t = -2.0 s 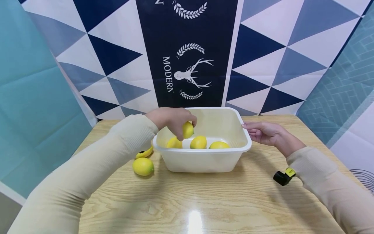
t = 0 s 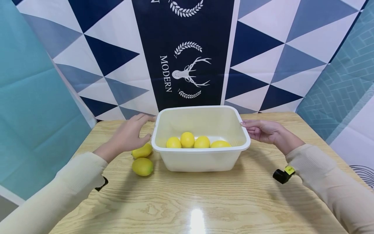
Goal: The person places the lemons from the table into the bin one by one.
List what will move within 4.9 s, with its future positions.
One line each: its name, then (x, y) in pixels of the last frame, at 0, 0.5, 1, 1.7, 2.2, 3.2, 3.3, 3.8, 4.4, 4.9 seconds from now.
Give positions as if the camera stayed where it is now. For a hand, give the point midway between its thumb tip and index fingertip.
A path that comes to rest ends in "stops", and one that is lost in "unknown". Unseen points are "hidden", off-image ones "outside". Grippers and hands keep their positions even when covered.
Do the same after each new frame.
left hand: (159, 128) (154, 141) (150, 154) (146, 169) (145, 170) (150, 168) (150, 167) (153, 165) (153, 170) (152, 174)

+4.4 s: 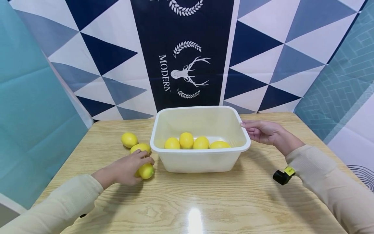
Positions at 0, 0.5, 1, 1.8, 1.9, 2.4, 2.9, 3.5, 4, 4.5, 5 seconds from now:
yellow lemon with green tip: (145, 171) (143, 174) (143, 178) (138, 186) (137, 187) (138, 188) (139, 187) (139, 185) (137, 181) (137, 178) (139, 176)
left hand: (152, 172) (151, 175) (151, 179) (144, 189) (145, 190) (146, 191) (146, 190) (146, 189) (145, 184) (146, 181) (148, 178)

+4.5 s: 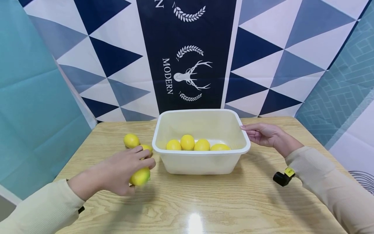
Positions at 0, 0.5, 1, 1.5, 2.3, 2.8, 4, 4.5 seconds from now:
yellow lemon with green tip: (140, 175) (142, 173) (143, 167) (149, 159) (165, 145) (176, 133) (209, 125) (215, 126)
left hand: (148, 179) (150, 176) (152, 170) (157, 163) (173, 150) (183, 138) (218, 130) (225, 130)

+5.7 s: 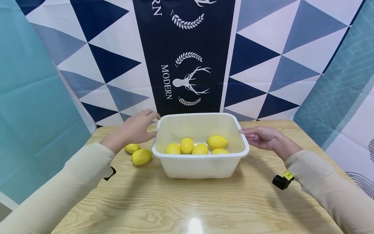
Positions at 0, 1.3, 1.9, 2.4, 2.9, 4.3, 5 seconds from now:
yellow lemon: (141, 157) (145, 156) (144, 154) (144, 155) (143, 161) (142, 173) (141, 174)
left hand: (165, 127) (153, 156) (152, 155) (152, 156) (151, 162) (148, 175) (148, 176)

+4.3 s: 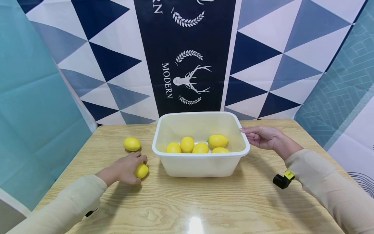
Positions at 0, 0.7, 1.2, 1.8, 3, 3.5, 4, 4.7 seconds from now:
yellow lemon: (141, 171) (141, 172) (142, 176) (142, 179) (144, 183) (149, 186) (151, 187) (153, 181)
left hand: (148, 173) (147, 174) (149, 179) (149, 181) (153, 185) (156, 188) (159, 188) (160, 185)

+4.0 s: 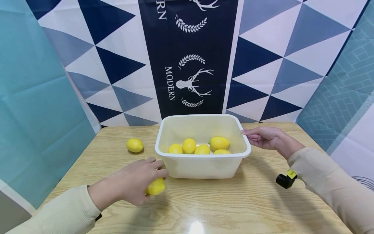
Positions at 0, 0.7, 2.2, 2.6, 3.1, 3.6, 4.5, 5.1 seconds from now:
yellow lemon: (155, 187) (157, 181) (179, 138) (189, 134) (201, 134) (213, 138) (221, 152) (221, 152)
left hand: (163, 188) (164, 186) (185, 143) (194, 138) (210, 138) (225, 140) (218, 133) (180, 125)

